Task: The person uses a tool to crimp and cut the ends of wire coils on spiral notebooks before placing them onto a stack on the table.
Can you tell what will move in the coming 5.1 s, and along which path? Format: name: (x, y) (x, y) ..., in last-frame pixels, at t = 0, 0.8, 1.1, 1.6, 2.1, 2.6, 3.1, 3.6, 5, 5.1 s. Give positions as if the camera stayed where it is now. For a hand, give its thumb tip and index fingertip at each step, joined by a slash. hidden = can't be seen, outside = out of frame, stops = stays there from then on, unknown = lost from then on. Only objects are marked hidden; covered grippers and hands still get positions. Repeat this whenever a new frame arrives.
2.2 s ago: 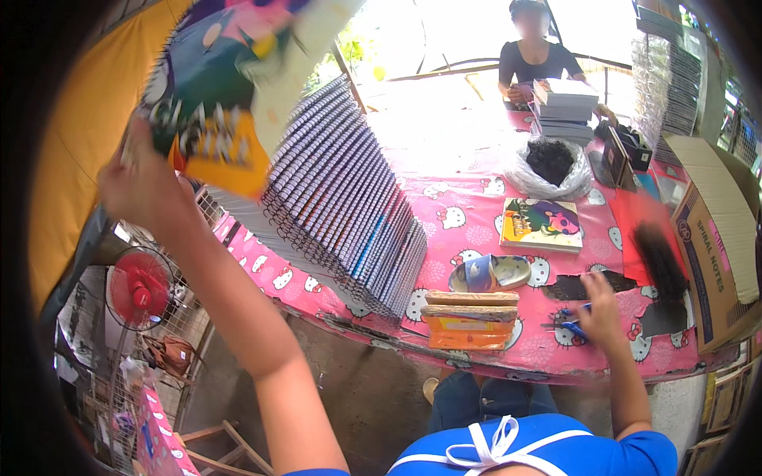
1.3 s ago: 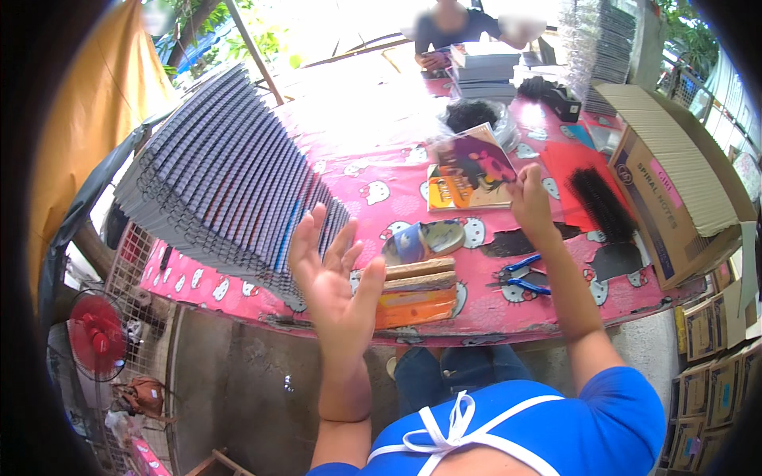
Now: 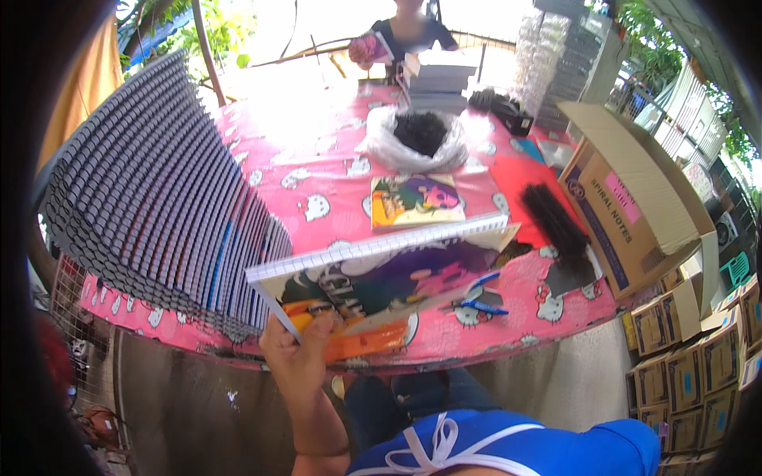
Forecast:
spiral notebook with girl illustration cover: (387, 278) (361, 296) (350, 304) (354, 296) (350, 303) (348, 303) (349, 309) (355, 303) (364, 297) (365, 295)
blue slide sandal: (367, 261) (367, 261) (367, 261) (367, 261) (367, 261) (367, 261) (367, 261) (489, 208) (373, 215) (342, 254)
black wire spiral coil: hidden hidden hidden (503, 223) (482, 261) (468, 279) (447, 287) (442, 287) (380, 285) (369, 286)
left hand: (322, 313)/(306, 295) (315, 308)/(276, 274) (292, 320)/(266, 293) (409, 302)/(402, 265) (413, 291)/(407, 279) (416, 294)/(408, 276) (408, 306)/(401, 294) (410, 299)/(387, 293) (326, 302)/(291, 286) (318, 303)/(285, 284)
right hand: (527, 419)/(529, 420) (416, 309)/(410, 287) (423, 326)/(420, 285) (503, 225)/(497, 216) (465, 267)/(455, 251) (446, 288)/(440, 275) (426, 272)/(420, 261) (434, 248)/(419, 232) (372, 264)/(345, 244) (364, 269)/(339, 247)

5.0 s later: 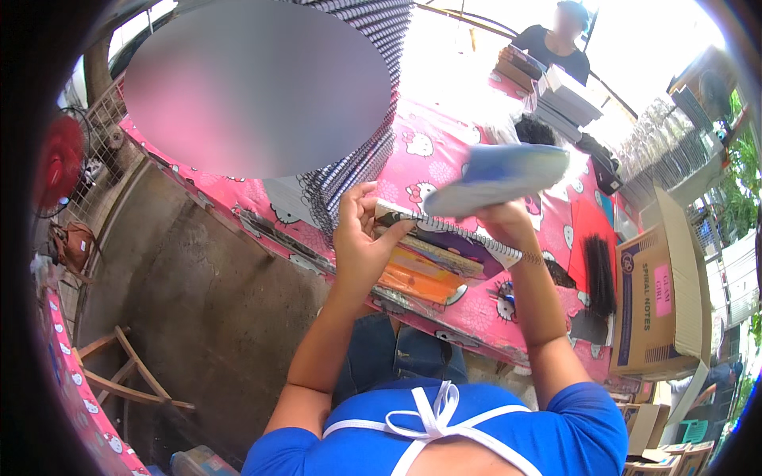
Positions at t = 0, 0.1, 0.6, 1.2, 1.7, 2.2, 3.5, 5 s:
spiral notebook with girl illustration cover: (445, 242) (444, 241) (457, 234) (435, 228) (450, 224) hidden outside hidden
spiral notebook with girl illustration cover: (507, 190) (507, 190) (507, 190) (507, 190) (507, 190) (507, 190) (507, 190) (463, 231)
blue slide sandal: (498, 178) (449, 194) (477, 222) stops
blue-handled cutting pliers: (507, 295) (507, 295) (504, 301) (498, 310) (479, 310) (552, 296) stops
left hand: (417, 226)/(390, 195) (405, 224)/(383, 190) (424, 205)/(404, 189) (454, 286)/(457, 276) (444, 260)/(441, 259) unknown
right hand: (470, 218)/(456, 188) (457, 219)/(446, 188) (489, 266)/(502, 235) (490, 321)/(502, 294) (487, 311)/(474, 299) (541, 261)/(559, 239) outside (483, 262)/(493, 241)

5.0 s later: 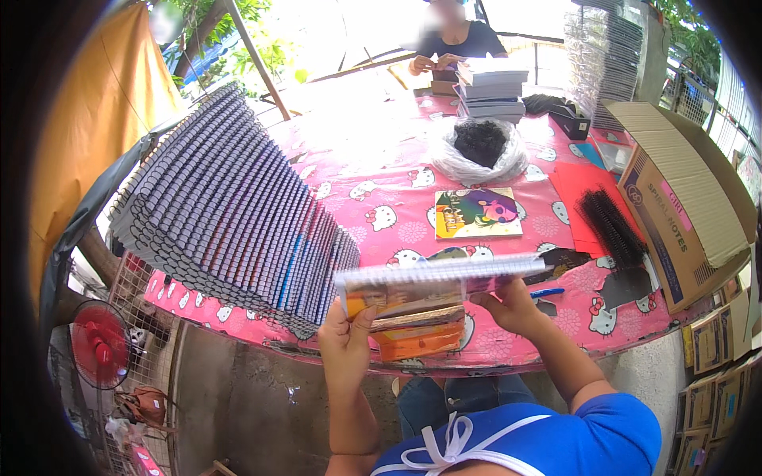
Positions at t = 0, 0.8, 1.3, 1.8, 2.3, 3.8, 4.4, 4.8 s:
spiral notebook with girl illustration cover: (435, 286) (414, 305) (415, 304) (421, 302) (413, 303) stops
blue slide sandal: (458, 255) (458, 255) (458, 255) (458, 255) (458, 255) (458, 255) (443, 258) (502, 265)
black wire spiral coil: hidden hidden hidden hidden (599, 207) (539, 286) (514, 292) (498, 293)
left hand: (368, 306)/(363, 287) (360, 311)/(331, 290) (373, 322)/(323, 300) (436, 321)/(390, 279) (464, 305)/(455, 287) (464, 305)/(455, 293) (466, 306)/(445, 299) (465, 307)/(439, 282)
right hand: (470, 299)/(470, 276) (580, 226)/(594, 216) (606, 221)/(615, 212) (603, 220)/(610, 215) (605, 209)/(601, 197) (483, 300)/(486, 287) (472, 261)/(461, 240) (499, 267)/(487, 249)

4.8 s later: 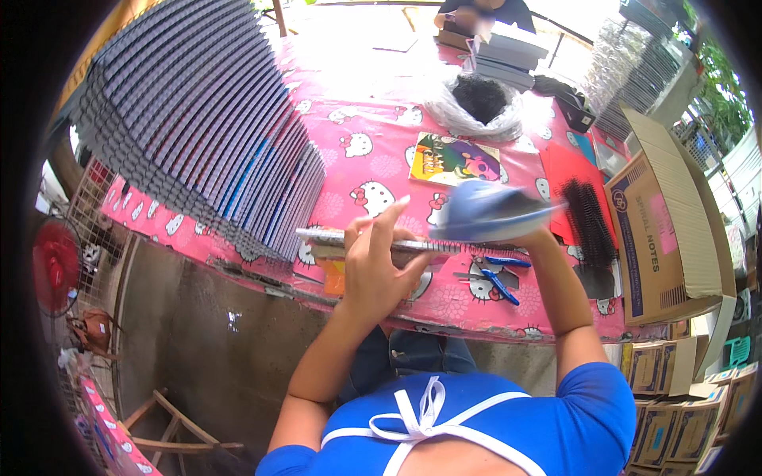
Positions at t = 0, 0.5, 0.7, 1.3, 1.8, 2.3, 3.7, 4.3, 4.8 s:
spiral notebook with girl illustration cover: (376, 244) (372, 248) (387, 243) (379, 249) (384, 248) (318, 208) (330, 142) (153, 29) (148, 31)
blue slide sandal: (494, 214) (417, 211) (425, 202) (389, 190) (387, 209) (398, 211) stops
black wire spiral coil: (470, 249) (449, 248) (436, 241) (402, 240) (397, 237) (378, 197) (342, 114) hidden hidden
left hand: (431, 255)/(409, 221) (375, 252)/(355, 234) (371, 248)/(343, 229) (312, 242)/(305, 228) (304, 233)/(306, 223) (328, 301)/(303, 310) (208, 154)/(177, 176) unknown
right hand: (472, 224)/(464, 201) (436, 226)/(427, 205) (429, 221)/(412, 191) (393, 217)/(375, 187) (414, 217)/(405, 189) (486, 288)/(497, 260) (481, 283)/(492, 259) (433, 91)/(441, 79) outside

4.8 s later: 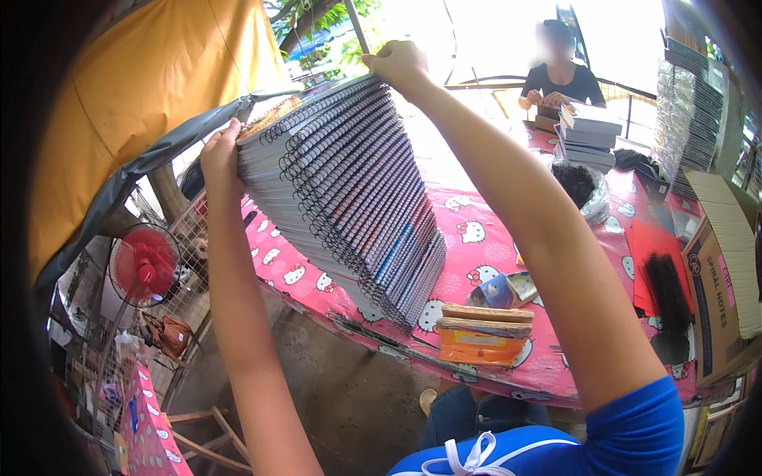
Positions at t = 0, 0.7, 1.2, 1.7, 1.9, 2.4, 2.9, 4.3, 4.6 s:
spiral notebook with girl illustration cover: (566, 248) (566, 248) (555, 249) (556, 246) (572, 245) (528, 308) (500, 321) (510, 311) (507, 312)
left hand: (232, 118)/(242, 124) (208, 278)/(198, 246) (515, 346)/(513, 316) (519, 340)/(514, 311) (513, 331)/(499, 300) (471, 309)/(463, 288) (450, 309)/(440, 290) (547, 318)/(543, 307) (548, 321)/(544, 311)
right hand: (356, 55)/(377, 66) (524, 190)/(547, 190) (567, 265)/(601, 254) (568, 260)/(593, 251) (579, 267)/(594, 257) (548, 336)/(553, 321) (520, 369)/(547, 320) (585, 321)/(584, 301) (571, 319)/(571, 307)

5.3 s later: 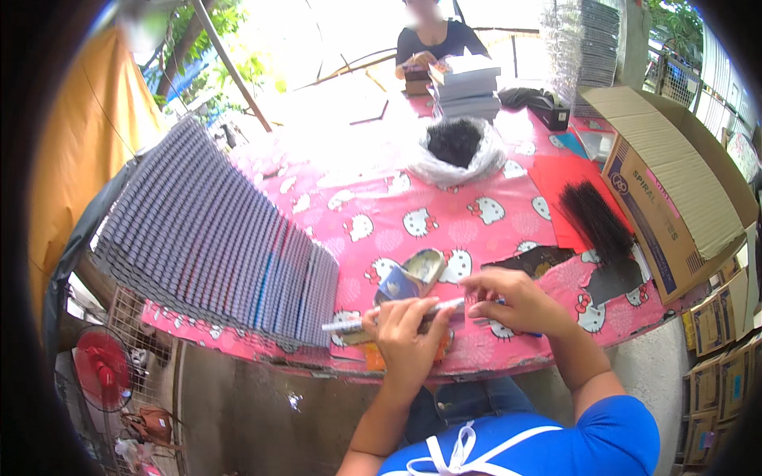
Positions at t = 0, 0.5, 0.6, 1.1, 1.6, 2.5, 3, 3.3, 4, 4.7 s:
blue slide sandal: (411, 278) (411, 278) (411, 278) (411, 278) (405, 274) (445, 254) (436, 247) (419, 259) (395, 285) (369, 299)
black wire spiral coil: (506, 295) (504, 300) (507, 303) (495, 299) (489, 297) (467, 295) (448, 298) (427, 305) (411, 308) (447, 308)
left hand: (452, 309)/(436, 300) (451, 313)/(435, 303) (446, 313)/(433, 306) (443, 318)/(437, 315) (438, 321)/(415, 294) (416, 320)/(392, 311) (396, 321)/(369, 313) (369, 323)/(340, 306) (334, 323)/(335, 314) (382, 320)/(380, 306)
right hand: (474, 309)/(470, 289) (470, 310)/(472, 297) (468, 308)/(470, 291) (460, 306)/(466, 298) (438, 277)/(426, 261) (461, 278)/(442, 251) (434, 283)/(415, 259) (417, 289)/(393, 268) (421, 283)/(406, 254) (389, 319)/(390, 305)

